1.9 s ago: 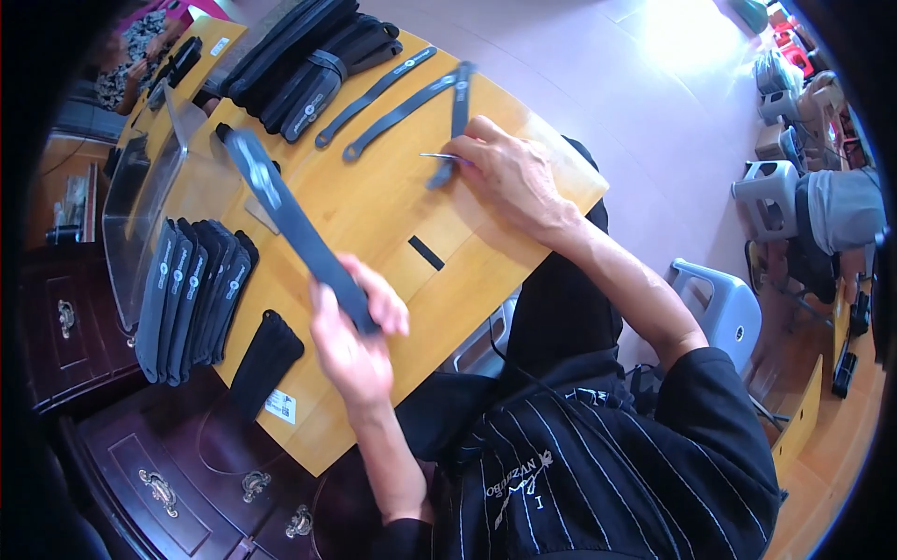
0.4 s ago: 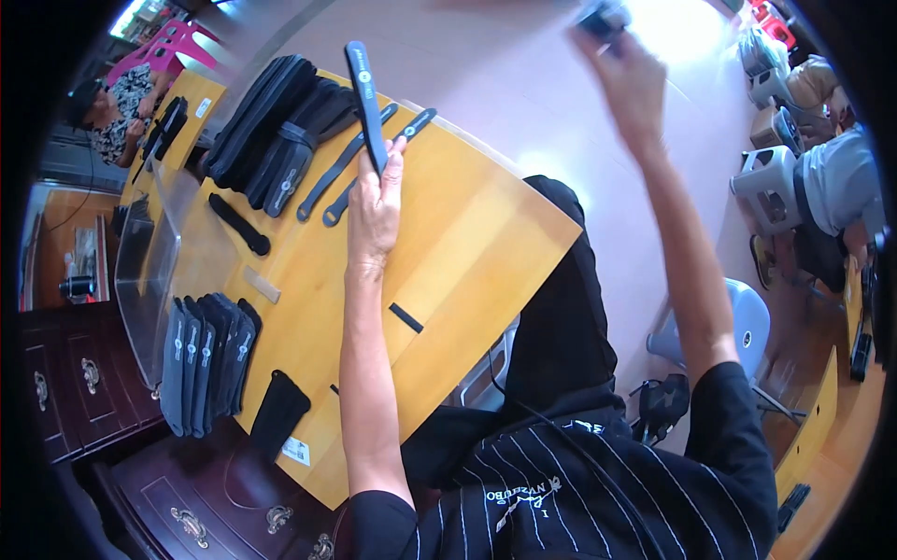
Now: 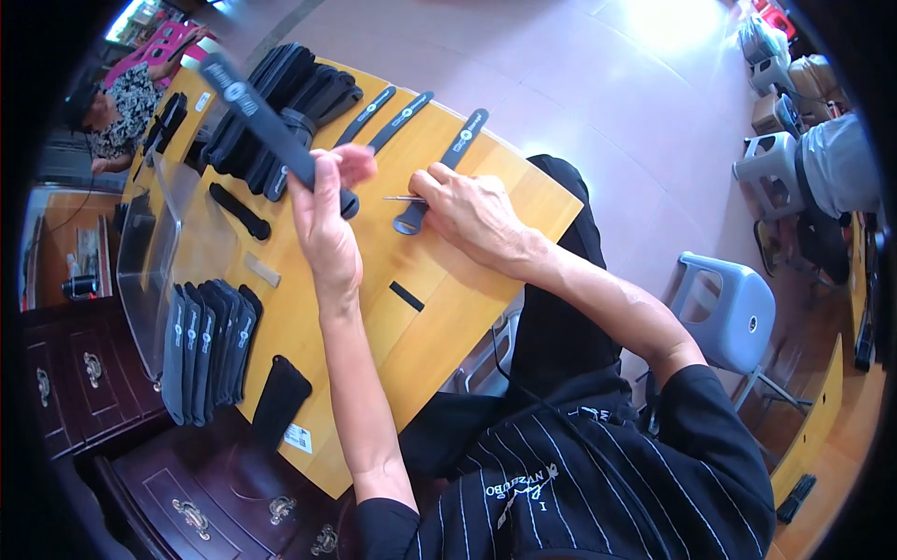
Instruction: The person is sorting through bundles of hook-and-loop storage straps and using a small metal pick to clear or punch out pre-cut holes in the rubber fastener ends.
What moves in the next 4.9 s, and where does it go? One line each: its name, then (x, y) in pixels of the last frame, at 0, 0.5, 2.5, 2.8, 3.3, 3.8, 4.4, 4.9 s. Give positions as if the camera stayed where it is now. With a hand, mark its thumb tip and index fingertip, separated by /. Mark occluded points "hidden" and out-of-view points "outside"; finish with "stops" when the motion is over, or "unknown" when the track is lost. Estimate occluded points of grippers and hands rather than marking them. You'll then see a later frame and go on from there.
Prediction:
stack of gray hook-and-loop straps: (278, 136) (290, 341) (318, 443) (320, 437) (328, 443) (341, 450) (376, 449) (391, 442)
small metal pick: (409, 199) (397, 194) hidden (412, 386) (393, 381) (414, 380) (387, 383) (383, 361)
gray hook-and-loop strap: (447, 165) (419, 175) (410, 177) stops
left hand: (321, 162)/(339, 157) (306, 384)/(335, 330) (356, 435)/(328, 387) (344, 423)/(322, 398) (359, 401)/(326, 391) (365, 404)/(324, 401) (378, 401)/(347, 417) (383, 386)/(358, 401)
right hand: (427, 208)/(426, 189) (403, 208)/(395, 184) unknown

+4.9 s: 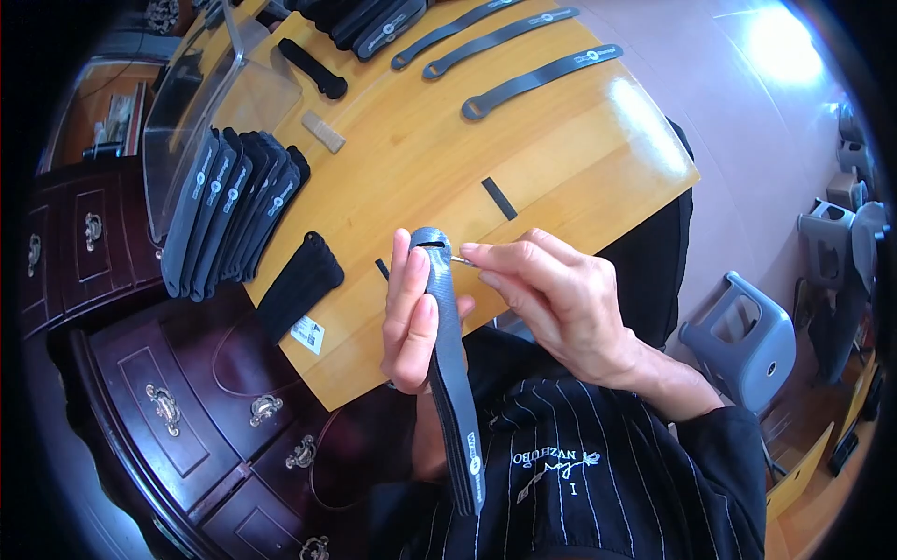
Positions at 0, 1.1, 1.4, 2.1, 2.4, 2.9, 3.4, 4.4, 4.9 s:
stack of gray hook-and-loop straps: (450, 367) (390, 269) (433, 294) (410, 265) (397, 270) (513, 219) (434, 187) (429, 241) (365, 250)
small metal pick: (465, 262) (513, 261) (538, 284) (526, 303) (532, 296) (577, 185) (641, 273) (573, 164) (551, 136)
gray hook-and-loop strap: hidden hidden hidden hidden hidden (574, 248) (500, 270) (720, 116) (605, 113)
left hand: (457, 293)/(425, 304) (432, 281)/(423, 232) (547, 308)/(515, 243) (523, 332)/(520, 273) (555, 304)/(534, 289) (569, 318)/(589, 321) (441, 272)/(507, 317) (418, 326)/(492, 341) (386, 321)/(454, 296)
right hand: (492, 282)/(475, 254) (544, 275)/(511, 235) (586, 310)/(561, 255) (578, 322)/(542, 274) (580, 323)/(548, 273) (618, 220)/(600, 178) (580, 324)/(565, 222) (718, 112)/(722, 95) (566, 152)/(567, 131)

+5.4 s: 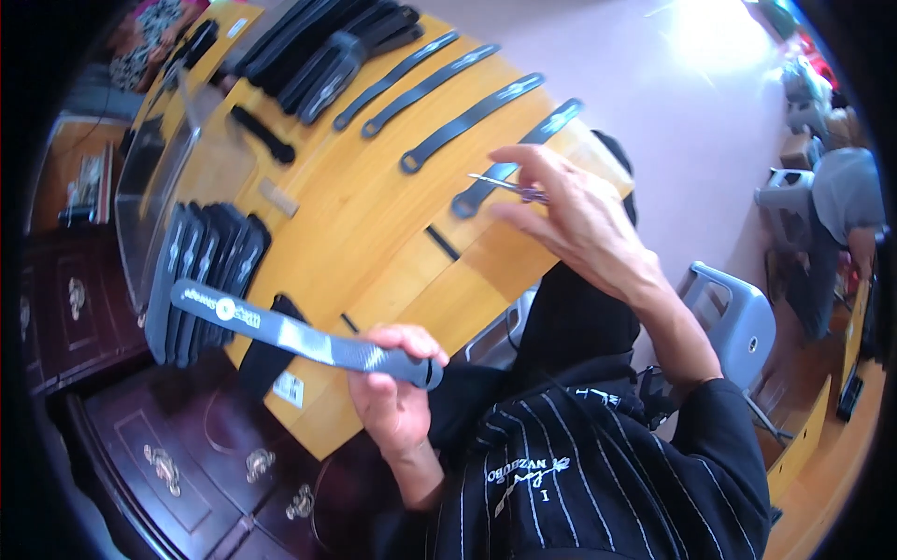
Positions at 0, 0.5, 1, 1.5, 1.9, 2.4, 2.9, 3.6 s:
stack of gray hook-and-loop straps: (306, 340) (330, 341) (334, 350) (337, 358) (396, 409) (413, 401) (397, 402) (370, 354)
small metal pick: (509, 186) (450, 326) (442, 307) (443, 304) (438, 307) (433, 299) (435, 289) (468, 312)
left hand: (370, 388)/(385, 329) (360, 325)/(343, 298) unknown
right hand: (503, 208)/(506, 163) (473, 340)/(455, 312) (462, 324)/(452, 296) (456, 319)/(450, 298) (457, 320)/(441, 295) (448, 311)/(432, 296) (445, 296)/(426, 266) (519, 330)/(487, 296)

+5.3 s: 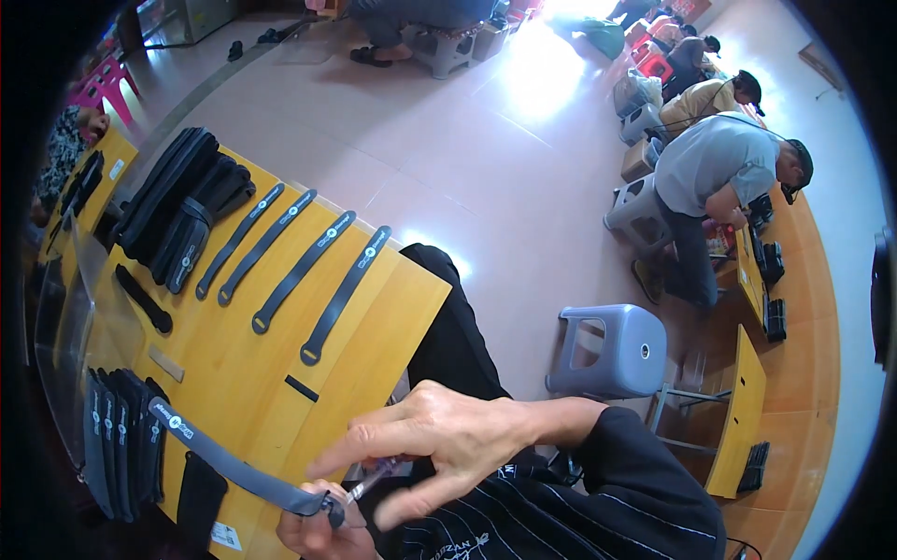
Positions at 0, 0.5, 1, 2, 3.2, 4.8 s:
stack of gray hook-and-loop straps: (241, 472) (255, 448) (400, 423) (229, 444) (246, 538) (243, 544)
small metal pick: (370, 480) (327, 511) hidden hidden (460, 386) (349, 501)
gray hook-and-loop strap: hidden hidden (556, 108) (601, 237) (451, 460) (374, 525)
left hand: (309, 519)/(296, 501) (299, 529)/(316, 484) (445, 531)/(421, 543) (279, 501)/(275, 521) outside (290, 536)/(301, 531)
right hand: (373, 508)/(327, 483) (336, 537)/(300, 523) (596, 62)/(566, 34) (653, 213)/(646, 196) (420, 417)/(427, 392) (346, 530)/(340, 522)

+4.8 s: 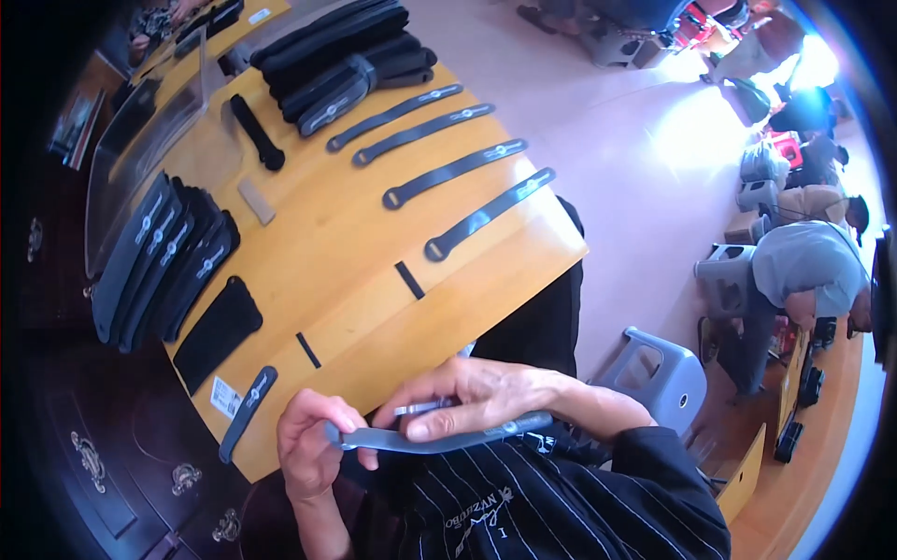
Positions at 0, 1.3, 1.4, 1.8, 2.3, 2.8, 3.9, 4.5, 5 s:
small metal pick: (423, 407) (485, 271) (505, 260) (501, 237) (480, 262) (461, 229) (443, 235) (390, 267) (496, 202)
gray hook-and-loop strap: (437, 442) (398, 315) (415, 304) (425, 283) (382, 330) (363, 293) (360, 294) (356, 293) (377, 287)
left hand: (332, 421)/(346, 420) (340, 372)/(337, 360) (359, 363)/(357, 350) (362, 336)/(362, 323) (320, 372)/(323, 363) (301, 333)/(296, 327) (302, 340)/(292, 335) (379, 352)/(340, 305) (375, 357)/(340, 305)
right hand: (414, 437)/(391, 426) (466, 290)/(482, 275) (484, 276)/(500, 262) (490, 250)/(503, 242) (452, 283)/(459, 283) (431, 245)/(447, 251) (427, 242)/(442, 236) (381, 276)/(406, 264) (482, 212)/(487, 198)

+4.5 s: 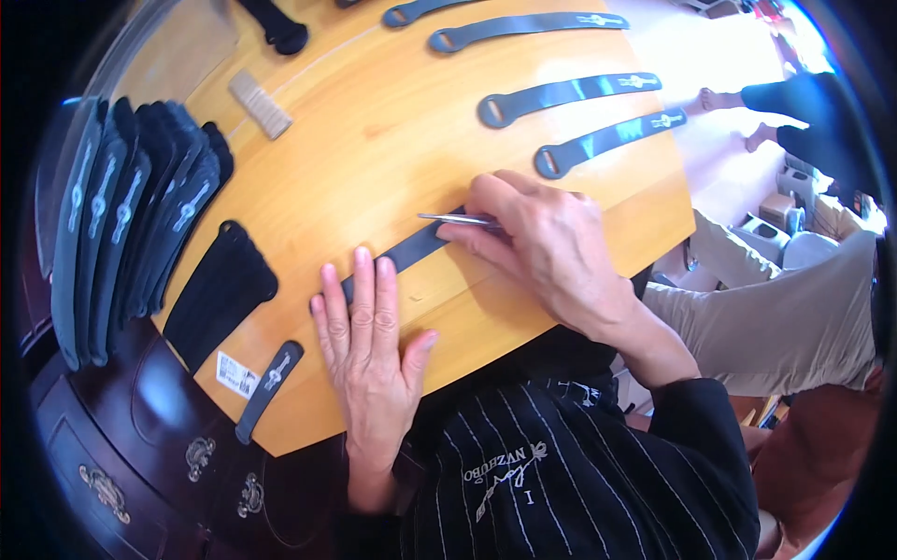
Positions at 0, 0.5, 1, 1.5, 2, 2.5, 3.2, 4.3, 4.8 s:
small metal pick: (465, 220) (617, 154) (565, 297) (589, 261) (596, 204) (591, 188) (586, 182) (571, 196) (561, 198)
gray hook-and-loop strap: (612, 137) (612, 142) (584, 289) (469, 318) (433, 282) (425, 269) (426, 263) (433, 259) (432, 259)
gray hook-and-loop strap: (409, 251) (434, 236) (418, 247) stops
left hand: (436, 326)/(383, 264) (427, 327)/(382, 262) (505, 353)/(467, 291) (352, 376)/(349, 354) (348, 348)/(337, 332) (346, 322)/(323, 315) (345, 317)/(321, 312) (329, 328)/(325, 328) (328, 326)/(323, 328)
right hand: (452, 233)/(487, 216) (598, 162)/(604, 144) (580, 299)/(578, 277) (566, 286)/(568, 259) (553, 234)/(572, 233) (560, 201)/(563, 208) (552, 197)/(561, 203) (532, 208)/(549, 203) (527, 205)/(553, 203)

